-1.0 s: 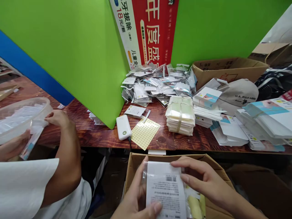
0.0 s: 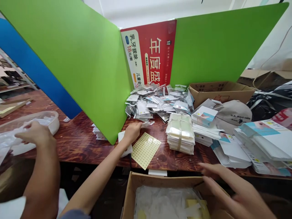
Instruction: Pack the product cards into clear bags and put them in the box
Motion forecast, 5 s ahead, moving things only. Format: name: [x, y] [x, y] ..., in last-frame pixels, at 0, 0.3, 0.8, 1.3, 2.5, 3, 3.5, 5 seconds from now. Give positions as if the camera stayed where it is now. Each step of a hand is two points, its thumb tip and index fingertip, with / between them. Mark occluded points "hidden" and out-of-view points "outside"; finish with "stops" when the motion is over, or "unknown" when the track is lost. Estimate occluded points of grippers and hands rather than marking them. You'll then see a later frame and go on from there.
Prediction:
product card in clear bag: [144, 125] [161, 171] [157, 192] [165, 204] [152, 212] [152, 214] [133, 218] outside
white adhesive backing strip: hidden hidden hidden [182, 197] [153, 180] [146, 177] [167, 186] hidden
left hand: [145, 128]/[144, 125] [146, 153]/[149, 146] [154, 193]/[158, 171] [152, 200]/[163, 175] [142, 196]/[147, 180] [144, 200]/[148, 177] [121, 200]/[120, 191] outside/[169, 169]

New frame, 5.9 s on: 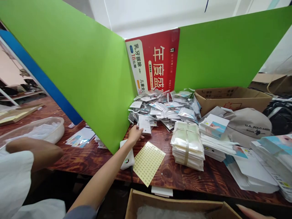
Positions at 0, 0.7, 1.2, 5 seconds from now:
product card in clear bag: [145, 124] outside outside outside
left hand: [144, 128]/[143, 127] outside/[166, 208] outside/[164, 204] outside/[214, 182]

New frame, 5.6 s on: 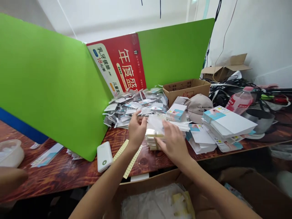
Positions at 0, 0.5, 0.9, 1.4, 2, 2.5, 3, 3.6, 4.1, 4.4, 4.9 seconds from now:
product card in clear bag: [156, 124] [134, 164] [136, 168] [133, 181] [136, 195] [106, 198] outside [134, 211] hidden hidden hidden
white adhesive backing strip: hidden hidden [152, 160] [138, 155] [131, 169] [141, 194] hidden hidden hidden hidden hidden
left hand: [145, 118]/[141, 112] [137, 168]/[142, 151] [131, 167]/[136, 152] [138, 187]/[140, 163] [135, 190]/[135, 165] [96, 193]/[100, 193] [105, 208]/[109, 202] outside/[121, 183] [119, 124]/[118, 121] unknown
right hand: [161, 137]/[161, 124] [149, 166]/[144, 155] [146, 184]/[130, 178] [138, 169]/[131, 167] [132, 168]/[135, 172] [147, 195]/[148, 204] [135, 190]/[135, 189] [138, 188]/[131, 171] unknown

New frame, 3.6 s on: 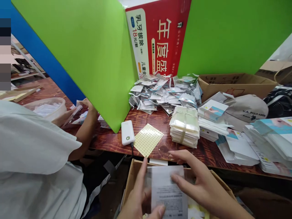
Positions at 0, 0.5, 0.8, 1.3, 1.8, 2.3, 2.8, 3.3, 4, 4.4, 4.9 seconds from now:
product card in clear bag: hidden hidden hidden [143, 162] [143, 162] [153, 179] [168, 183] [172, 218] [161, 206] [143, 198] outside
white adhesive backing strip: hidden hidden hidden hidden [138, 177] [161, 194] [188, 207] [155, 174] [171, 167] [175, 210] hidden
left hand: [166, 200]/[146, 160] [148, 106]/[146, 103] unknown

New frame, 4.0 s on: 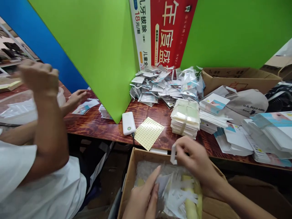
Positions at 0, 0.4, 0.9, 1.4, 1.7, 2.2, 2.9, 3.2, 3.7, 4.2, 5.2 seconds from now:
product card in clear bag: [162, 189] [146, 181] [167, 199] [169, 198] [169, 196] [168, 192] [164, 191] [165, 196] [172, 206] [174, 205] hidden
white adhesive backing strip: [173, 155] [174, 192] hidden hidden hidden hidden hidden hidden hidden hidden hidden
left hand: [157, 186]/[160, 168] [132, 162]/[133, 161] [150, 180]/[154, 180] [153, 180]/[154, 179] [154, 176]/[155, 172] [165, 184]/[156, 163] [154, 172]/[158, 168] [150, 169]/[153, 172] [149, 179]/[149, 183] [153, 183]/[150, 187] [190, 184]/[185, 146]
right hand: [179, 146]/[177, 152] [180, 177]/[180, 182] [178, 178]/[171, 179] [189, 186]/[175, 179] [182, 192]/[176, 166] [180, 174]/[174, 173] [171, 165]/[168, 169] [175, 169]/[170, 176] [185, 186]/[177, 182] [190, 191]/[178, 188] unknown

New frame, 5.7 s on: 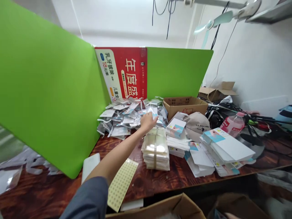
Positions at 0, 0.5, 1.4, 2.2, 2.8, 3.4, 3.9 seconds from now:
product card in clear bag: [152, 113] [152, 116] [142, 200] outside outside outside outside
white adhesive backing strip: hidden hidden [170, 198] [149, 197] outside hidden hidden
left hand: [157, 117]/[154, 114] [154, 120]/[153, 115] [110, 205]/[129, 183] outside outside outside outside

